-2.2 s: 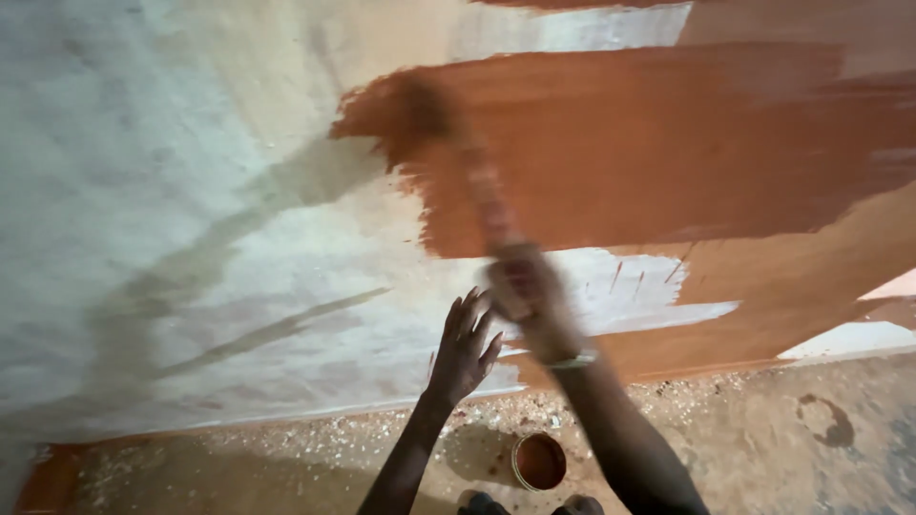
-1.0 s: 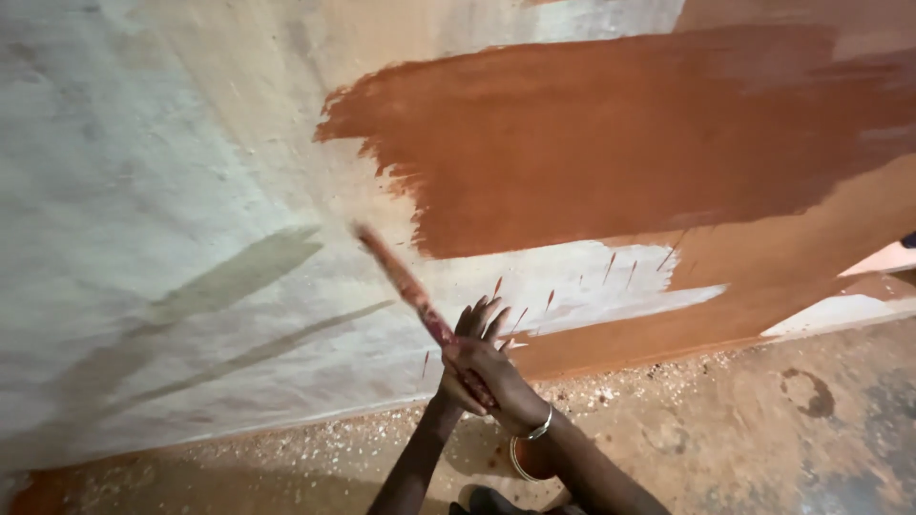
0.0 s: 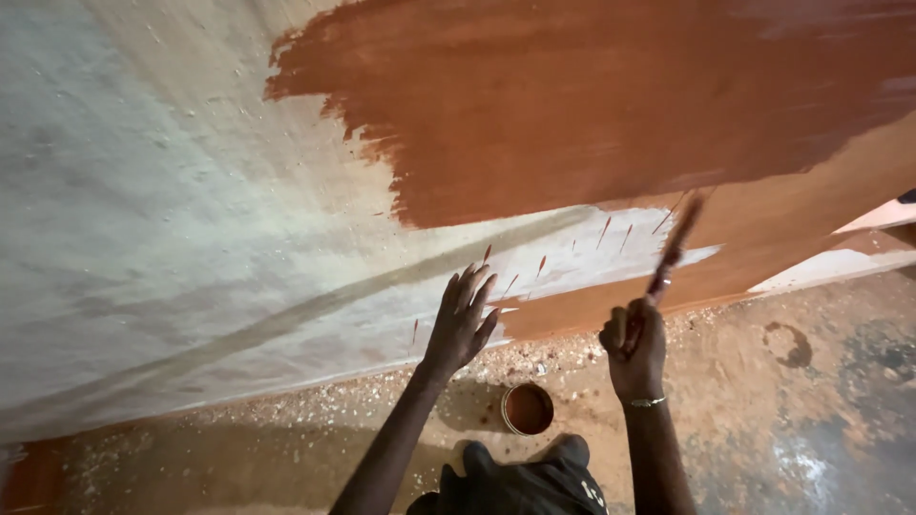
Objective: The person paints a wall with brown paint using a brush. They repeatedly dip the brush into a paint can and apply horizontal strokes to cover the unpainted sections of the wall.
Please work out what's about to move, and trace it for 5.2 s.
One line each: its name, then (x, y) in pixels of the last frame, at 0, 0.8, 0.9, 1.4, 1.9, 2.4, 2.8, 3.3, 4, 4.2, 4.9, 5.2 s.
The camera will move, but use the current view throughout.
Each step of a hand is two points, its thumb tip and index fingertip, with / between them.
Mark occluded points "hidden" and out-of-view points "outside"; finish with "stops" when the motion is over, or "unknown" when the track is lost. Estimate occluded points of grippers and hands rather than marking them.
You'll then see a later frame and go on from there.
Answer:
paintbrush with red handle: (663, 275) (599, 253) (499, 261) (595, 244) (586, 228) (425, 287) (683, 219) (668, 216) (675, 222) (678, 227) (663, 225) (640, 214)
left hand: (497, 310)/(493, 275) (489, 311)/(486, 277) (487, 314)/(484, 278) (477, 310)/(471, 276) (500, 300)/(496, 266) (499, 307)/(497, 272) (498, 287)/(492, 252) (521, 283)/(517, 250) (532, 284)/(530, 252) (536, 283)/(535, 252) (558, 281)/(561, 247) (558, 282)/(559, 248)
right hand: (632, 296)/(625, 316) (579, 290)/(567, 312) (519, 302)/(500, 324) (573, 278)/(557, 301) (593, 280)/(583, 307) (488, 313)/(485, 341) (662, 256)/(649, 281) (678, 254)/(661, 264) (669, 255)/(656, 273) (658, 261)/(644, 282) (662, 267)/(658, 292) (659, 264)/(648, 281)

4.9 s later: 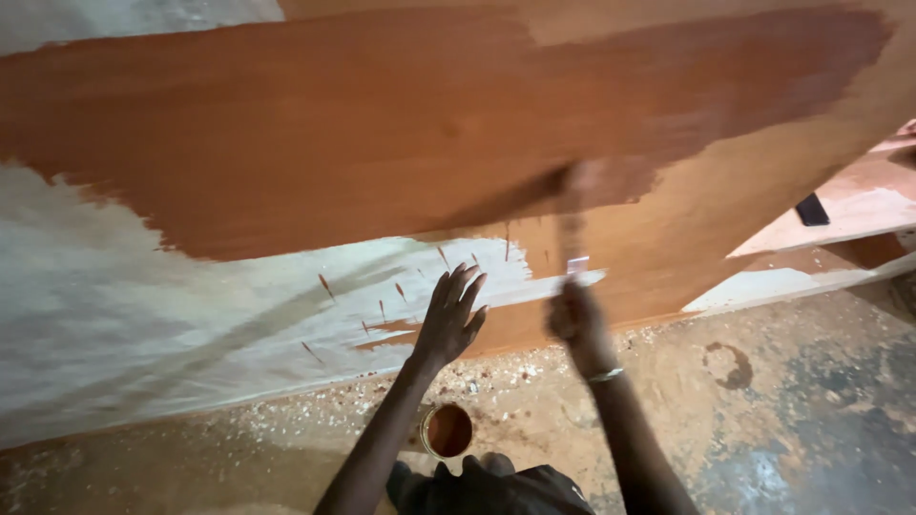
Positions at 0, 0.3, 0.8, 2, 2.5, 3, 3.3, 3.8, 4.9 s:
paintbrush with red handle: (571, 246) (541, 239) (359, 275) (523, 252) (496, 273) (360, 323) (506, 290) (454, 291) (503, 284)
left hand: (486, 308)/(483, 275) (484, 310)/(480, 276) (452, 324)/(446, 291) (421, 331)/(414, 297) (425, 340)/(420, 309) (427, 340)/(421, 307) (412, 348)/(406, 315) (427, 343)/(420, 312) (468, 340)/(465, 308)
right hand: (575, 287)/(574, 311) (564, 286)/(556, 303) (409, 313)/(405, 328) (507, 291)/(502, 318) (501, 308)/(493, 323) (404, 359)/(401, 364) (485, 322)/(477, 347) (482, 326)/(468, 336) (520, 329)/(510, 345)

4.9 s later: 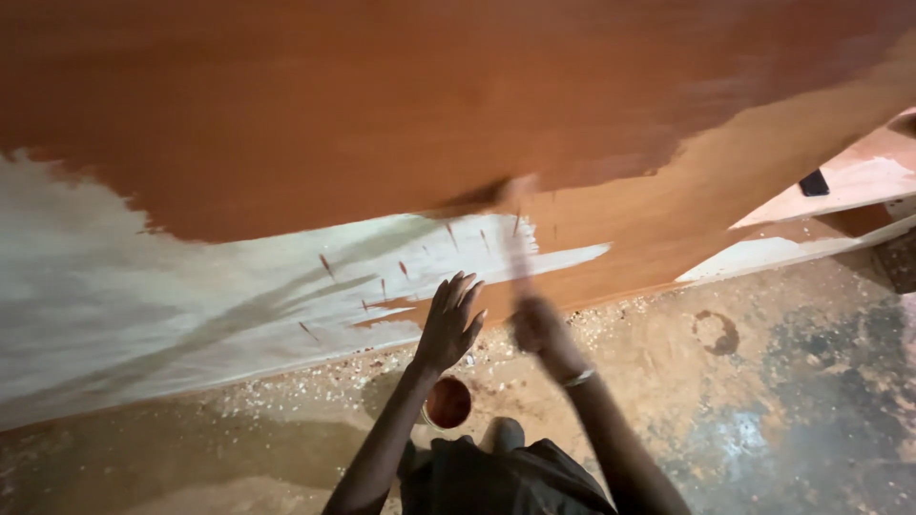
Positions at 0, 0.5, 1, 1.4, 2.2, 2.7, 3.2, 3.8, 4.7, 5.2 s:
paintbrush with red handle: (518, 257) (678, 262) (583, 250) (534, 253) (438, 257) (632, 253) (498, 266) (483, 268) (585, 224) (507, 252)
left hand: (483, 314)/(479, 282) (488, 316)/(485, 283) (489, 315)/(485, 282) (482, 315)/(476, 284) (454, 309)/(450, 276) (448, 313)/(443, 281) (447, 315)/(444, 285) (469, 307)/(464, 276) (514, 285)/(511, 255) (514, 289)/(512, 258)
right hand: (535, 302)/(525, 319) (652, 284)/(642, 301) (594, 290)/(583, 304) (540, 295)/(528, 316) (470, 310)/(455, 330) (612, 283)/(601, 305) (522, 305)/(515, 313) (535, 303)/(531, 320) (608, 276)/(595, 285) (545, 298)/(540, 303)

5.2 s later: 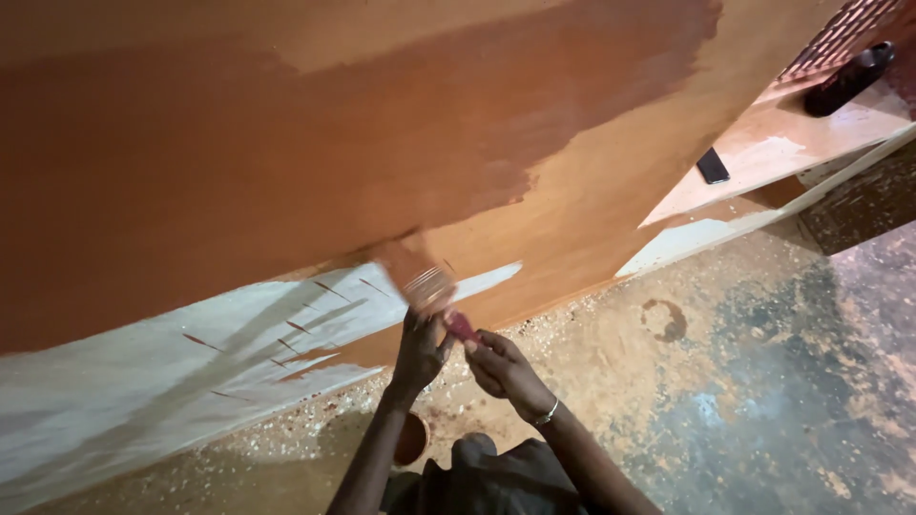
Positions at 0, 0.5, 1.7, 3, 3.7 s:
paintbrush with red handle: (437, 298) (576, 274) (566, 252) (488, 305) (503, 299)
left hand: (454, 329)/(448, 298) (441, 331)/(435, 302) (453, 325)/(452, 298) (470, 331)/(466, 307) (455, 354)/(449, 329)
right hand: (479, 340)/(476, 344) (562, 321)/(546, 337) (582, 303)/(569, 309) (535, 333)/(529, 335) (536, 333)/(530, 335)

